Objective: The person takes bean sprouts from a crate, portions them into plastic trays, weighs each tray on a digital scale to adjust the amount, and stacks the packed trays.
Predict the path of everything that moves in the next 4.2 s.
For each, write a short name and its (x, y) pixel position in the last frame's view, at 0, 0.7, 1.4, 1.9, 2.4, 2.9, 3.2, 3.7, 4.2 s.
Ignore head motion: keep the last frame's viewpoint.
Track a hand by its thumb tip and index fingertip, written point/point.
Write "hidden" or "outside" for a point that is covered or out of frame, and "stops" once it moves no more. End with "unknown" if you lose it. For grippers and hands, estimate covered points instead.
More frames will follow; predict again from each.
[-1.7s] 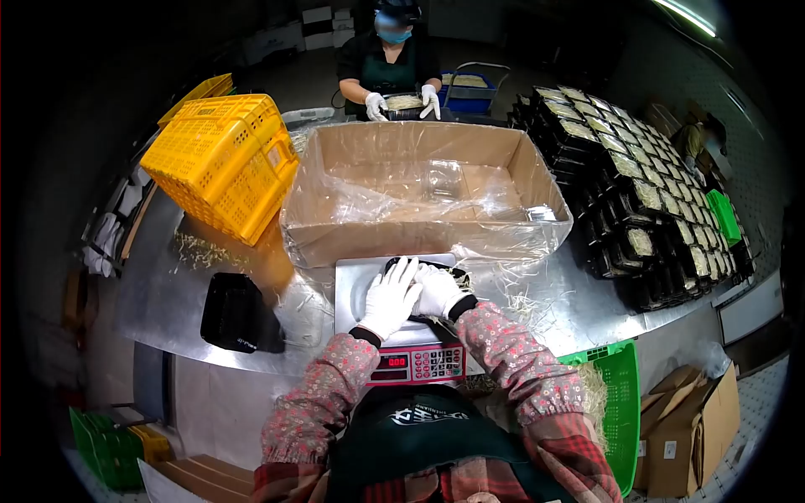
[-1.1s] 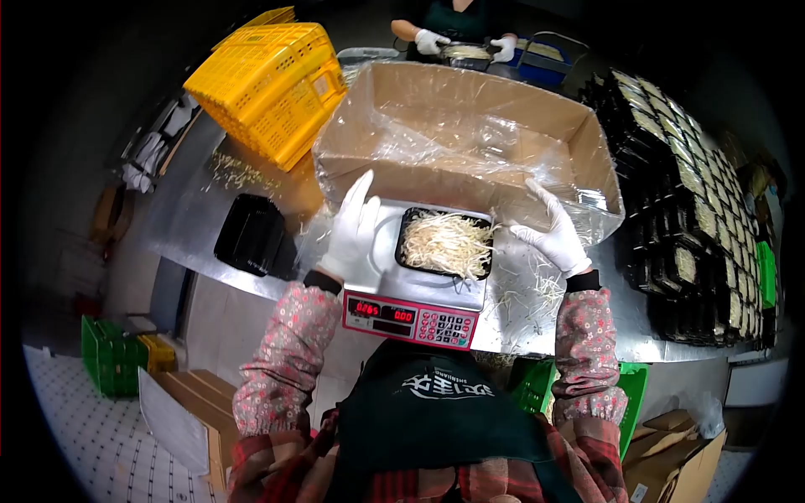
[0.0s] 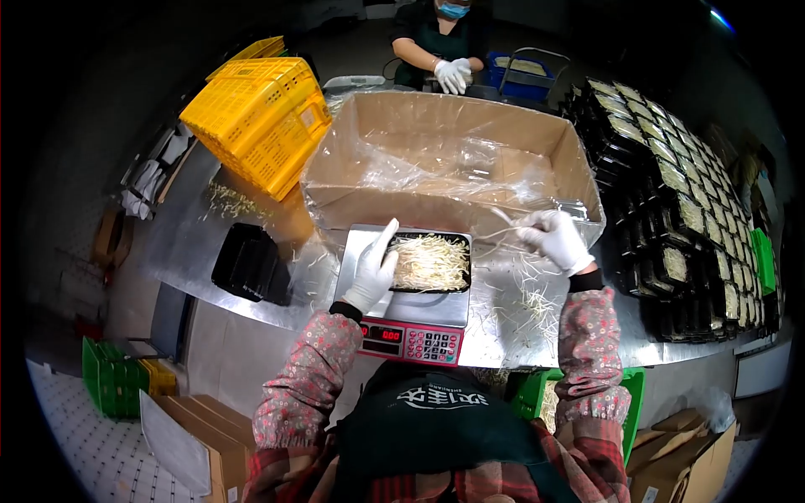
clear plastic lid: hidden hidden hidden (555, 206) (544, 171) (428, 253) (426, 262) stops
left hand: (395, 256)/(394, 223) (430, 263)/(435, 240) (432, 266)/(435, 241) (419, 249)/(412, 224) (340, 234)/(330, 218) (386, 246)/(383, 235) (388, 243)/(388, 239) (392, 245)/(394, 241) (391, 281)/(387, 281)
right hand: (519, 233)/(517, 230) (524, 262)/(523, 263) (414, 260)/(439, 232) (548, 203)/(557, 197) (568, 159)/(568, 148) (466, 242)/(467, 231) (462, 238)/(461, 244) (460, 240)/(463, 247) (466, 284)/(473, 285)

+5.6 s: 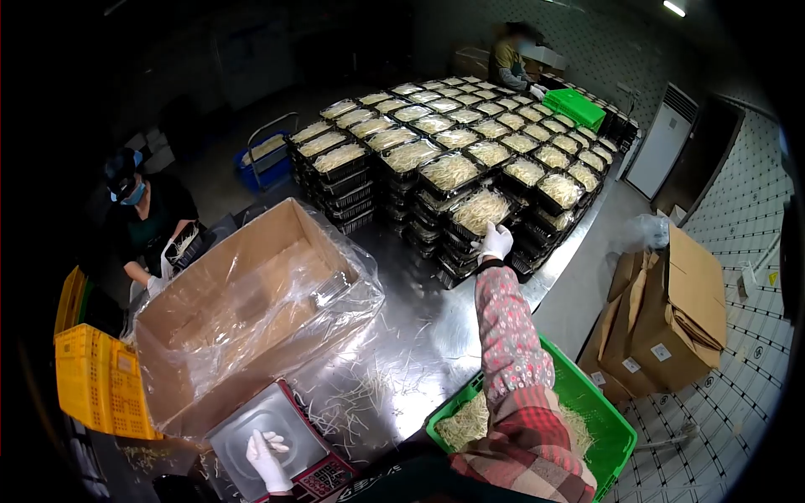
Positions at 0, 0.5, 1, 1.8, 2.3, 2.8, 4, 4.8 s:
black plastic tray: outside outside outside (388, 365) (381, 366) stops

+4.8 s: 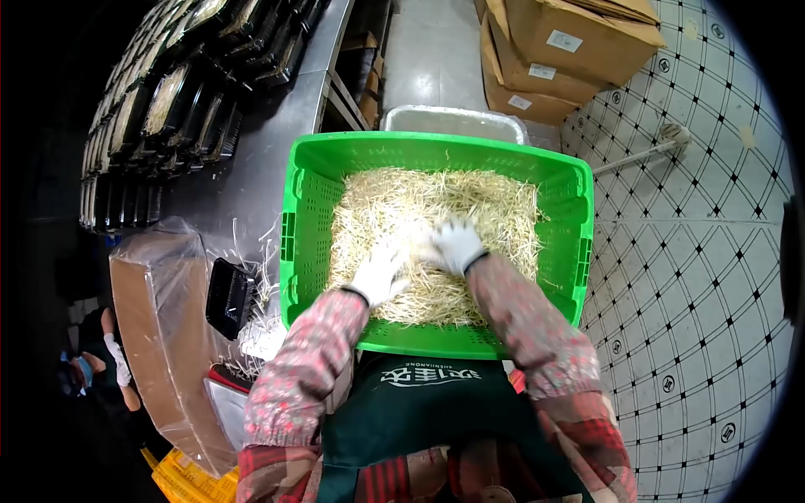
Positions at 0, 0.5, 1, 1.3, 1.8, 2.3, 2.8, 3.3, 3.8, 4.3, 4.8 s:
handful of bean sprouts: hidden hidden (436, 231) (418, 252) (451, 220) (418, 235) (429, 197) (392, 237) (405, 226) (396, 266) (397, 240)
left hand: (407, 281)/(407, 248) (395, 301)/(398, 241) (363, 305)/(369, 279) (403, 285)/(403, 227) (376, 276)/(379, 263) (407, 249)/(398, 200) (388, 267)/(400, 234) (360, 236)/(373, 232) (255, 283)/(267, 266) (208, 344)/(198, 341) (226, 319)/(229, 320)
right hand: (423, 261)/(429, 230) (444, 283)/(415, 226) (463, 237)/(447, 214) (432, 278)/(412, 215) (472, 228)/(472, 216) (442, 258)/(426, 202) (441, 210)/(437, 192) (393, 259)/(402, 212) (419, 245)/(421, 181) (404, 293)/(397, 230) (411, 265)/(412, 208)

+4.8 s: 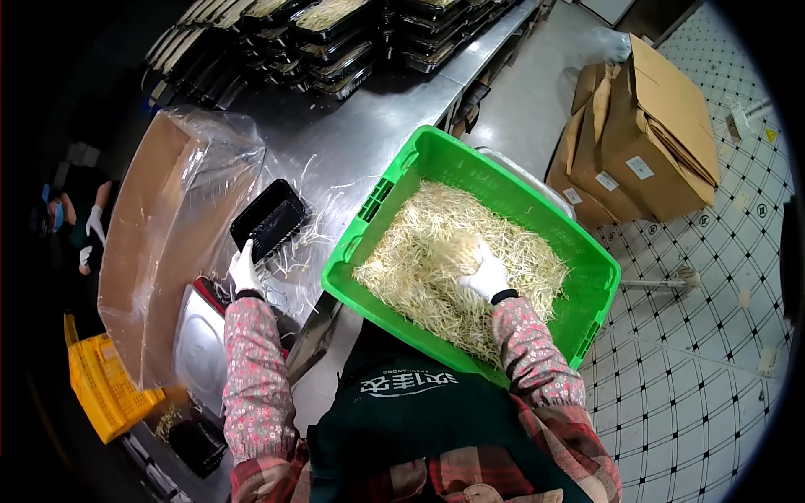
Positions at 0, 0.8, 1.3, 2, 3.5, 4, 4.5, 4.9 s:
black plastic tray: (268, 220) (191, 290) (181, 351) (165, 368) (182, 348) (174, 356) stops
clear plastic lid: hidden hidden hidden hidden hidden (142, 222) (132, 233) (150, 356)
handful of bean sprouts: (455, 255) (214, 279) (181, 350) (165, 368) (180, 351) (170, 356) stops
left hand: (248, 240)/(248, 242) (197, 301)/(162, 280) (179, 362)/(157, 353) (157, 388)/(133, 381) (192, 356)/(163, 340) (186, 371)/(153, 356) (152, 433)/(144, 428) (161, 376)/(155, 369)
right hand: (460, 282)/(480, 236) (236, 287)/(219, 260) (198, 360)/(180, 347) (168, 302)/(137, 270) (179, 344)/(183, 335) (156, 210)/(141, 185) (131, 186)/(128, 182) (167, 302)/(162, 294)

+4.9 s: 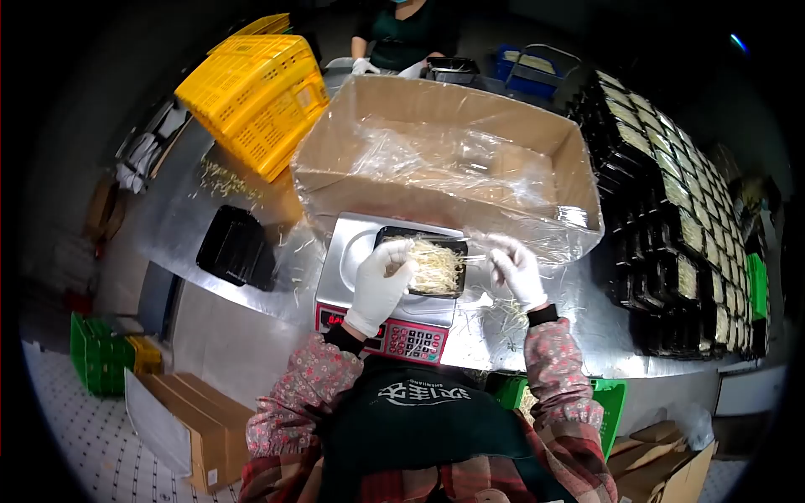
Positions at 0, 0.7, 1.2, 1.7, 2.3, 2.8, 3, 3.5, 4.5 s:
black plastic tray: (421, 262) (412, 262) (424, 265) (558, 323) (699, 271) stops
black plastic tray: (230, 244) (230, 244) (230, 244) (230, 244) (230, 244) (235, 243) (232, 244) (254, 247) (549, 317)
clear plastic lid: (445, 255) (412, 261) (425, 264) (560, 323) (700, 269) stops
handful of bean sprouts: (426, 265) (412, 263) (422, 266) (558, 322) (700, 270) stops
left hand: (413, 264)/(411, 248) (375, 237)/(377, 231) (382, 285)/(378, 283) (489, 294)/(491, 270) (386, 251)/(382, 235) (249, 260)/(242, 250) (233, 257)/(226, 249) (245, 217)/(237, 214) (513, 435)/(550, 425)
right hand: (491, 253)/(488, 237) (448, 236)/(447, 238) (459, 292)/(468, 291) (579, 327)/(580, 318) (700, 277)/(698, 283) (690, 321)/(686, 320) (635, 343)/(639, 338) (520, 368)/(535, 356) (523, 444)/(548, 443)

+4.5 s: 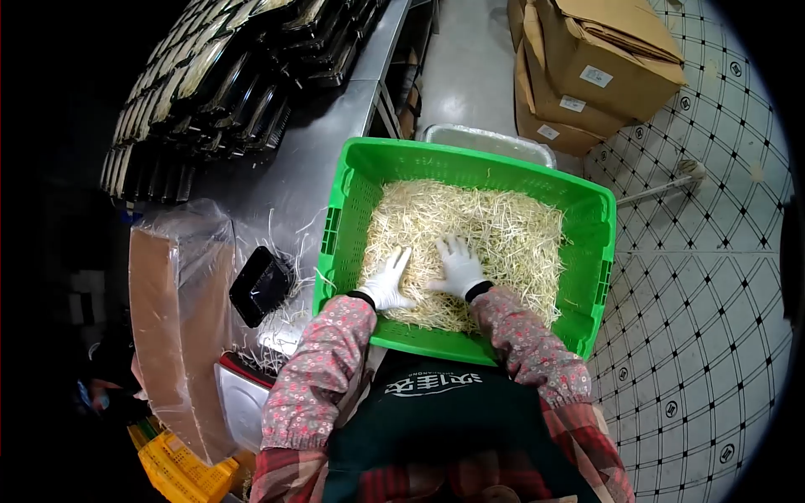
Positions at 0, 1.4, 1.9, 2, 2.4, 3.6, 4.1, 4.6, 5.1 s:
handful of bean sprouts: hidden (414, 238) (441, 205) (446, 208) (436, 227) (452, 229) (445, 251) (431, 246) (403, 262)
left hand: (412, 302)/(408, 247) (394, 251)/(410, 204) (436, 208)/(422, 199) (433, 219)/(429, 202) (412, 328)/(424, 304) (411, 308)/(430, 273) (433, 269)/(423, 234) (418, 280)/(412, 243) (373, 270)/(363, 249)
right hand: (431, 284)/(441, 240) (419, 261)/(428, 231) (452, 216)/(455, 193) (465, 227)/(461, 195) (470, 331)/(461, 305) (463, 237)/(466, 218) (465, 280)/(462, 235) (452, 248)/(441, 229) (414, 287)/(424, 238)

